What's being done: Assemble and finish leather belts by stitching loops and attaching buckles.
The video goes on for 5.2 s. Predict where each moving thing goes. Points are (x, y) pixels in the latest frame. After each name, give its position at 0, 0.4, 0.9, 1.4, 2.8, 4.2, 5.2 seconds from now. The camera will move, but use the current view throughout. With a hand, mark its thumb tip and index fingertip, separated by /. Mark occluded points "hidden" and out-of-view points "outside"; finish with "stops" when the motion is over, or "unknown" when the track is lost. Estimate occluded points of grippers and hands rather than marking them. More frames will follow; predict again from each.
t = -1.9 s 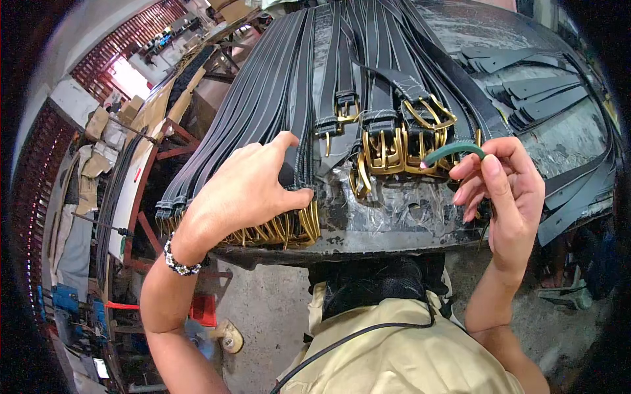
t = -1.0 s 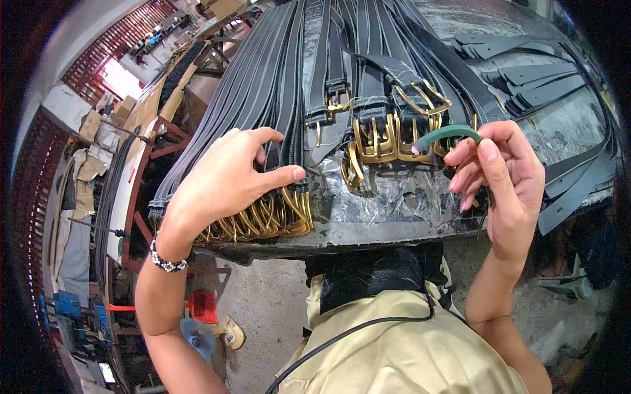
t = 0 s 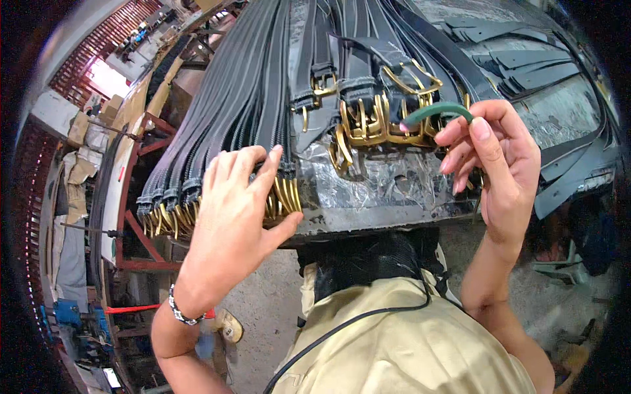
curved green incense coil piece: (437, 108) (443, 102) (441, 104) (442, 118) (454, 113) (440, 108) (440, 109)
black stitched belt with brass buckle: (308, 47) (308, 47) (308, 47) (308, 47) (304, 19) (301, 29) (288, 0)
left hand: (285, 216)/(276, 150) (277, 216)/(271, 146) (275, 210)/(268, 149) (296, 224)/(281, 170) (271, 63)/(258, 48) (234, 40)/(245, 32) outside

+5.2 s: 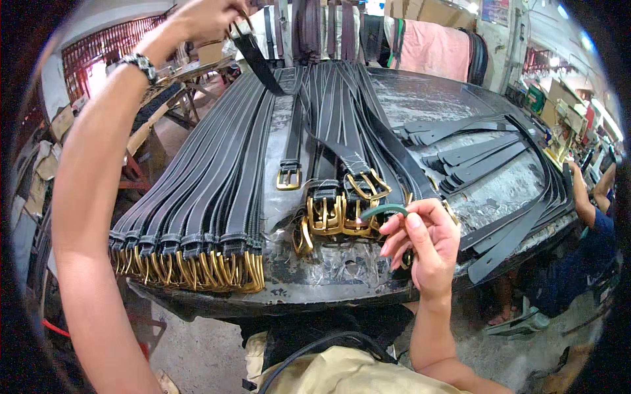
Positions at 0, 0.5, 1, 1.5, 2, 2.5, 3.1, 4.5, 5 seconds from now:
curved green incense coil piece: (385, 208) (382, 209) (353, 293) (335, 316) (345, 271) (319, 264) (313, 294) (325, 258) (317, 262)
black stitched belt with brass buckle: (277, 91) (282, 129) (276, 186) (270, 201) (271, 231) (269, 227) (272, 241) (267, 207) (266, 221)
left hand: (228, 13)/(232, 21) (236, 48)/(243, 44) (280, 315)/(293, 295) (270, 307)/(277, 320) (304, 358)/(287, 362) (298, 306)/(287, 313) (294, 321)/(287, 324) (310, 312)/(296, 283) (286, 312)/(278, 300)
right hand: (412, 214)/(401, 212) (410, 215)/(400, 215) (382, 278)/(382, 274) (357, 303)/(359, 297) (372, 264)/(370, 260) (342, 267)/(343, 264) (338, 289)/(340, 286) (356, 265)/(350, 259) (346, 266)/(340, 260)

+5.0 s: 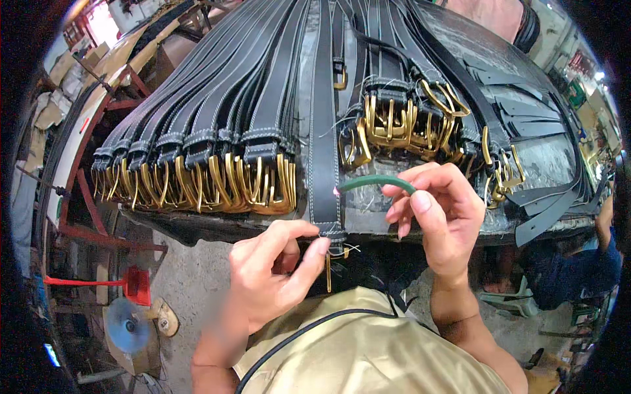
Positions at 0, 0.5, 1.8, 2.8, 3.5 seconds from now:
curved green incense coil piece: (376, 180) (352, 210) (354, 217) (368, 219) (369, 216)
black stitched belt with brass buckle: (323, 113) (321, 122) (322, 138) (321, 135) (323, 127)
left hand: (320, 240)/(313, 224) (320, 251)/(295, 244) (290, 256)/(277, 270) (322, 256)/(299, 266) (305, 237)/(303, 242)
right hand: (415, 191)/(404, 182) (388, 212)/(389, 209) (386, 223)/(388, 215) (398, 220)/(401, 216) (399, 223)/(403, 212)

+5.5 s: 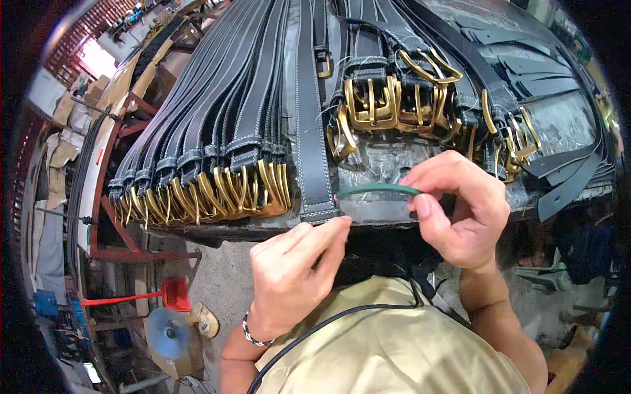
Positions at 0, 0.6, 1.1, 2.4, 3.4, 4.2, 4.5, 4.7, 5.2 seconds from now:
curved green incense coil piece: (378, 187) (370, 220) (366, 220) (369, 174) (364, 169) (380, 214) (375, 225) (350, 226) (341, 237)
black stitched belt with brass buckle: (310, 108) (310, 117) (307, 119) (300, 79) (294, 75) (305, 129) (300, 133) (300, 135) (293, 142)
left hand: (339, 234)/(341, 218) (318, 236)/(318, 226) (319, 236)/(320, 227) (339, 241)/(300, 197) (298, 257)/(304, 213) (323, 256)/(321, 249) (309, 257)/(305, 251) (306, 261)/(301, 257) (297, 265)/(291, 264)
right hand: (415, 195)/(417, 183) (405, 220)/(404, 213) (403, 219)/(401, 215) (393, 192)/(400, 180) (401, 183)/(402, 167) (414, 213)/(418, 205) (407, 222)/(406, 213) (382, 222)/(383, 216) (371, 235)/(372, 228)

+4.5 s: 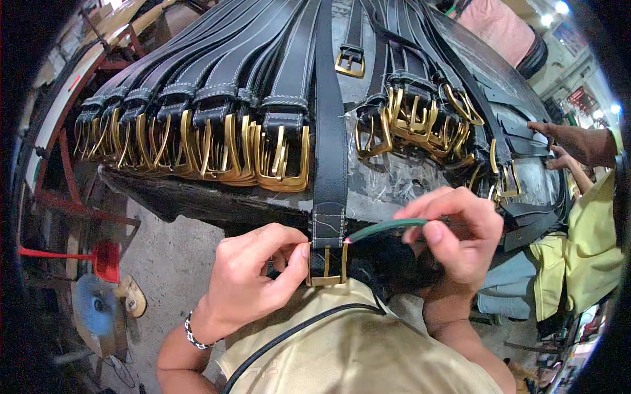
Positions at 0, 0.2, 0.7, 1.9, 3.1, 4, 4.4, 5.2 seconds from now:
curved green incense coil piece: (386, 226) (356, 223) (345, 232) (346, 214) (391, 199) (376, 227) (404, 176) (378, 202)
left hand: (302, 247)/(299, 240) (298, 252)/(295, 245) (289, 254)/(286, 251) (309, 228)/(303, 227) (322, 247)/(325, 234) (324, 264)/(319, 263) (344, 231)/(350, 204) (314, 234)/(321, 228)
right hand: (418, 228)/(418, 220) (389, 224)/(392, 219) (376, 236)/(380, 228) (381, 222)/(385, 212) (426, 205)/(425, 202) (404, 232)/(408, 221) (438, 188)/(433, 189) (411, 210)/(413, 206)

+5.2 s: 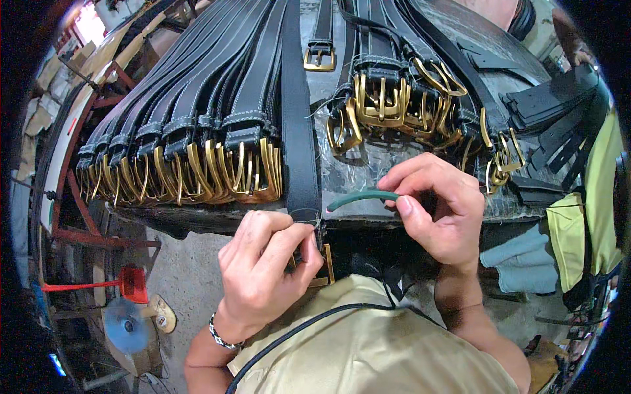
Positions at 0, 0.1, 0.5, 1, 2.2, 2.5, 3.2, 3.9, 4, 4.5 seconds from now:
curved green incense coil piece: (363, 195) (361, 199) (362, 198) (360, 201) (372, 163) (375, 162) outside (229, 3) (223, 10) outside
black stitched belt with brass buckle: (297, 113) (298, 116) (300, 118) (299, 115) (299, 94) (299, 73) (283, 49) (261, 95) (263, 105) (281, 68)
left hand: (304, 235)/(306, 229) (303, 235)/(304, 229) (310, 235)/(311, 226) (317, 241)/(320, 231) (342, 242)/(291, 194) (334, 242)/(306, 169) (271, 218)/(241, 129) outside/(367, 357) outside/(383, 367) (310, 302)/(336, 280)
right hand: (399, 199)/(401, 193) (397, 201)/(399, 196) (398, 200)/(401, 194) (395, 204)/(397, 196) (412, 172)/(403, 161) (412, 173)/(395, 165) outside (247, 10)/(245, 23) (244, 11)/(244, 27) outside

